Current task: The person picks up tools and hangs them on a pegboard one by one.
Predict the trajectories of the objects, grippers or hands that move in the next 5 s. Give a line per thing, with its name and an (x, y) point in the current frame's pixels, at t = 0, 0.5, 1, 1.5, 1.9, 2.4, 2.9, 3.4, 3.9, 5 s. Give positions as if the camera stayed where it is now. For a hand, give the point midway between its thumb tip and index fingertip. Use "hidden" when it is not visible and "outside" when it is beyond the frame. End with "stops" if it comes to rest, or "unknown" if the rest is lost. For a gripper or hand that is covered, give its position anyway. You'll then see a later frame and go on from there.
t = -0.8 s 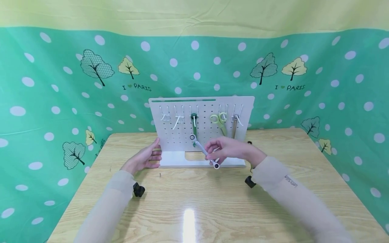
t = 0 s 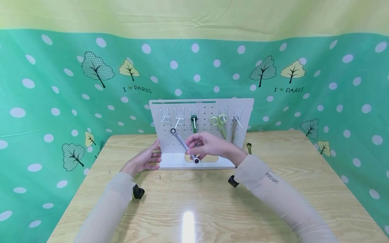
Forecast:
silver double ring wrench: (185, 146) (185, 142) (186, 137) (186, 134) (184, 134) (182, 134) stops
right hand: (184, 151) (183, 148) (183, 142) (183, 138) (181, 139) (182, 141) (187, 142) (213, 145) (250, 145) (251, 154)

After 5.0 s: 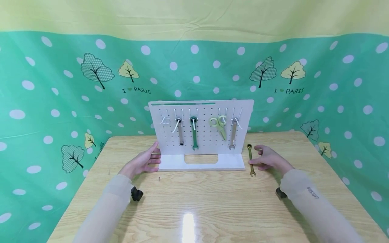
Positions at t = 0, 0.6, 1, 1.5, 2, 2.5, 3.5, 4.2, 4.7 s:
gold combination wrench: (251, 160) (256, 160) (256, 160) (258, 164) (256, 162) (252, 162) (237, 173) (209, 165) (193, 162)
right hand: (251, 155) (254, 156) (254, 157) (253, 161) (253, 159) (253, 158) (239, 168) (212, 163) (191, 159)

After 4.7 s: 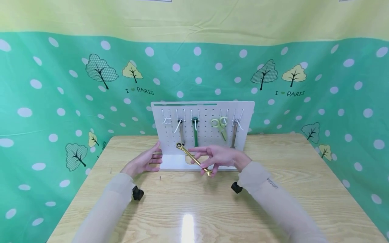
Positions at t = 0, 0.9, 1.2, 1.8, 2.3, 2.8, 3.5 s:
gold combination wrench: (194, 159) (175, 147) (172, 143) (171, 139) (172, 137) (172, 135) (170, 134)
right hand: (192, 159) (172, 151) (168, 147) (167, 142) (169, 140) (170, 142) (169, 145)

